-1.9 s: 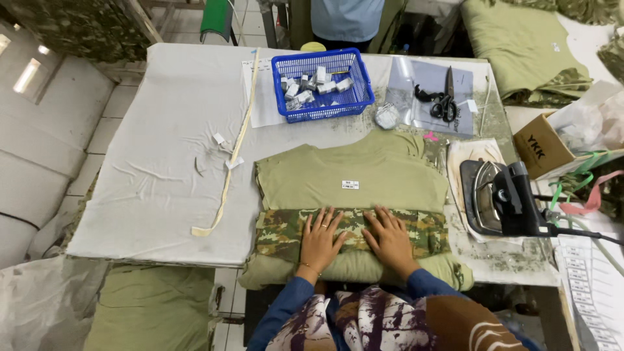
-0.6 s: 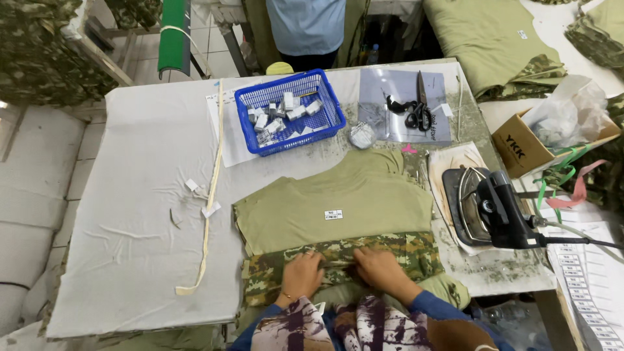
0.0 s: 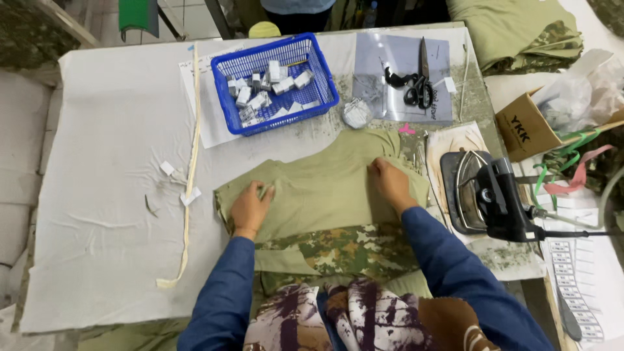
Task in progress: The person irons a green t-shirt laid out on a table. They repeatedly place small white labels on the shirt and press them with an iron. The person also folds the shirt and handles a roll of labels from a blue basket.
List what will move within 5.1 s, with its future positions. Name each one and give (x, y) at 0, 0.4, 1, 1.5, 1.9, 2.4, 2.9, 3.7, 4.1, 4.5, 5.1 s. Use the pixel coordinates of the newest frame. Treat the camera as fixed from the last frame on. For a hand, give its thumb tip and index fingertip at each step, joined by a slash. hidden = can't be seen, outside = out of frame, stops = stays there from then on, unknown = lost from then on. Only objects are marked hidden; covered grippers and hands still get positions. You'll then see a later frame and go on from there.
black steam iron: (495, 198) (495, 198) (495, 198) (495, 198) (495, 198) (495, 198) (495, 198) (495, 198) (495, 198) (495, 198) (482, 186)
left hand: (268, 190)/(262, 189) (279, 189)/(274, 179) (281, 191)/(267, 174) (292, 193)/(282, 181) (308, 201)/(313, 192) (328, 215)/(324, 219) (324, 206)/(319, 207) (315, 209)/(286, 183) (316, 209)/(286, 184) (316, 210)/(287, 183) (269, 201)/(260, 188)
right hand: (372, 168)/(375, 167) (356, 184)/(362, 162) (354, 118)/(359, 108) (356, 123)/(354, 121) (371, 189)/(370, 179) (331, 210)/(331, 204) (332, 208)/(331, 202) (334, 202)/(347, 192) (333, 203)/(347, 191) (333, 203)/(347, 192) (475, 161)/(490, 159)

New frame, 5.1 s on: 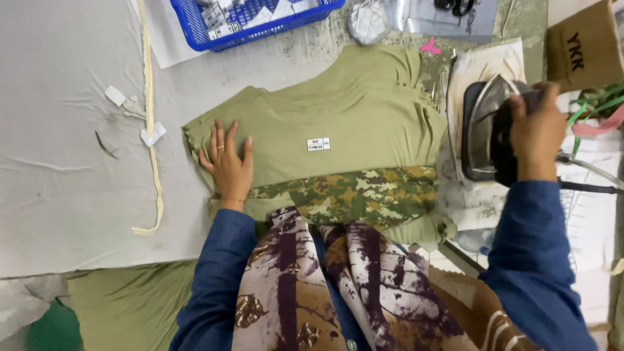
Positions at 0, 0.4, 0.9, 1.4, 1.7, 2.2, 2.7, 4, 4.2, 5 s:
black steam iron: (509, 132) (314, 152) (505, 138) (520, 151) stops
small white printed label: hidden hidden hidden hidden hidden hidden hidden (354, 38) (314, 133) (318, 158)
left hand: (251, 144)/(238, 127) (224, 151)/(212, 136) (284, 219)/(284, 205) (265, 201)/(267, 198) (264, 193)/(261, 190) (252, 201)/(242, 205) (251, 136)/(243, 133) (280, 146)/(268, 126) (314, 142)/(315, 123) (311, 152)/(300, 133)
right hand: (509, 99)/(528, 96) (285, 174)/(278, 147) (506, 99)/(531, 98) (340, 187)/(345, 179) (307, 202)/(312, 178) (413, 181)/(408, 169) (386, 115)/(400, 110) (360, 47)/(368, 46) (326, 145)/(329, 139) (324, 159)/(325, 152)

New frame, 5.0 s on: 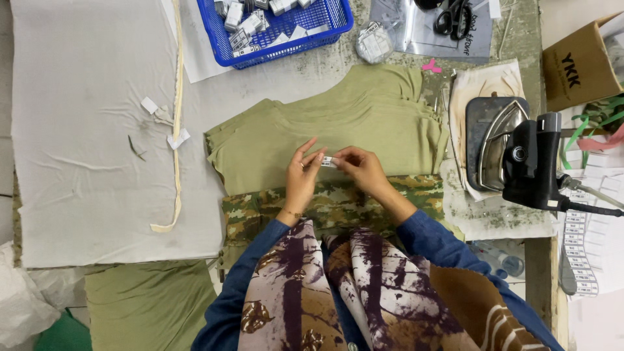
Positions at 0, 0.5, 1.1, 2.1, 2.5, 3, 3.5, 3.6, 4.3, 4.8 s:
black steam iron: (524, 158) (524, 158) (524, 158) (361, 149) (509, 150) (515, 161) stops
left hand: (322, 153)/(312, 137) (318, 161)/(282, 130) (309, 159)/(278, 133) (231, 151)/(220, 137) (236, 147)/(228, 138) (336, 220)/(331, 206) (331, 215)/(330, 208) (325, 211)/(326, 204) (259, 153)/(257, 162) (288, 157)/(285, 137)
right hand: (334, 161)/(335, 156) (341, 159)/(355, 147) (364, 148)/(381, 133) (329, 161)/(326, 138) (500, 119)/(523, 117) (343, 211)/(346, 209) (343, 211)/(349, 208) (350, 208)/(352, 206) (397, 134)/(404, 129) (376, 146)/(384, 124)

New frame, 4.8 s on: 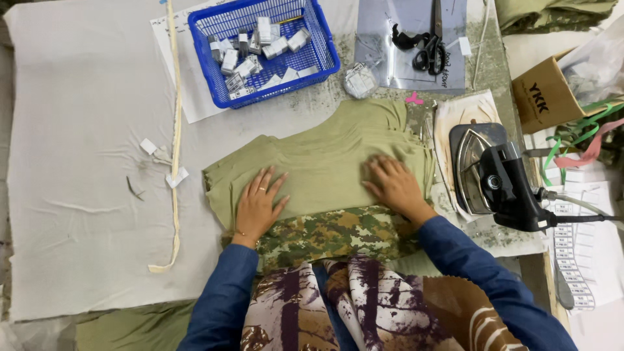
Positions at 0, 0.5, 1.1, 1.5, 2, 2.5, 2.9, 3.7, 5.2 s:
black steam iron: (499, 182) (499, 182) (499, 182) (499, 182) (499, 182) (499, 182) (497, 175) (397, 169) (507, 169)
small white printed label: hidden hidden (322, 166) (323, 199) (325, 185) stops
left hand: (284, 191)/(281, 171) (280, 189)/(268, 165) (299, 182)/(303, 177) (322, 203)/(318, 196) (312, 195)/(279, 169) (310, 191)/(283, 168) (247, 196)/(228, 181) (324, 250)/(318, 232) (271, 216)/(262, 213)
right hand: (367, 175)/(374, 154) (355, 85)/(359, 73) (332, 166)/(333, 168) (332, 204)/(334, 194) (335, 187)/(351, 179) (352, 180)/(365, 170) (490, 145)/(512, 152) (372, 163)/(388, 142) (371, 209)/(380, 200)

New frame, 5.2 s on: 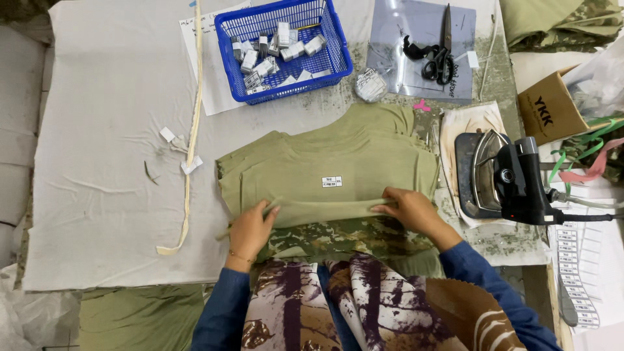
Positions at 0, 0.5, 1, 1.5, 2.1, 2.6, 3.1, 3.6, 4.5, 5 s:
black steam iron: (513, 178) (513, 178) (513, 178) (513, 178) (513, 178) (513, 178) (513, 178) (513, 178) (386, 164) (398, 174)
small white printed label: hidden hidden hidden (376, 80) (332, 203) (334, 205) (330, 182) stops
left hand: (278, 208)/(270, 206) (264, 159)/(250, 157) (290, 182)/(279, 160) (293, 180)/(283, 163) (342, 204)/(325, 174) (335, 206)/(321, 175) (317, 186)/(290, 165) (321, 193)/(293, 163) (219, 204)/(210, 194) (279, 217)/(276, 209)
right hand: (376, 208)/(385, 201) (385, 150)/(394, 142) (387, 116)/(390, 106) (373, 90)/(375, 81) (342, 199)/(344, 189) (336, 198)/(335, 181) (338, 186)/(349, 177) (339, 186)/(351, 176) (368, 175)/(382, 155) (374, 167)/(392, 152)

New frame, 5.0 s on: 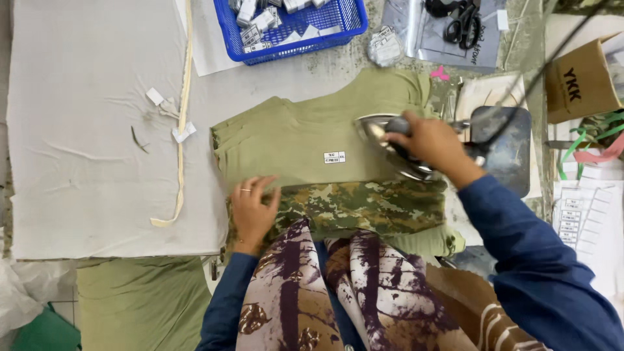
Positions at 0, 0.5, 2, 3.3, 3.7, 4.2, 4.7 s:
black steam iron: (411, 146) (519, 154) (526, 155) (526, 155) (526, 155) (526, 155) (521, 153)
left hand: (280, 187)/(277, 179) (325, 205)/(323, 200) (312, 160)/(312, 136) (333, 146)/(336, 141) (328, 155)/(293, 125) (328, 156)/(292, 123) (263, 144)/(237, 128)
right hand: (386, 137)/(406, 121) (487, 126)/(534, 117) (387, 126)/(389, 114) (347, 152)/(349, 142) (347, 155)/(361, 144) (343, 154)/(361, 145) (530, 114)/(552, 120)

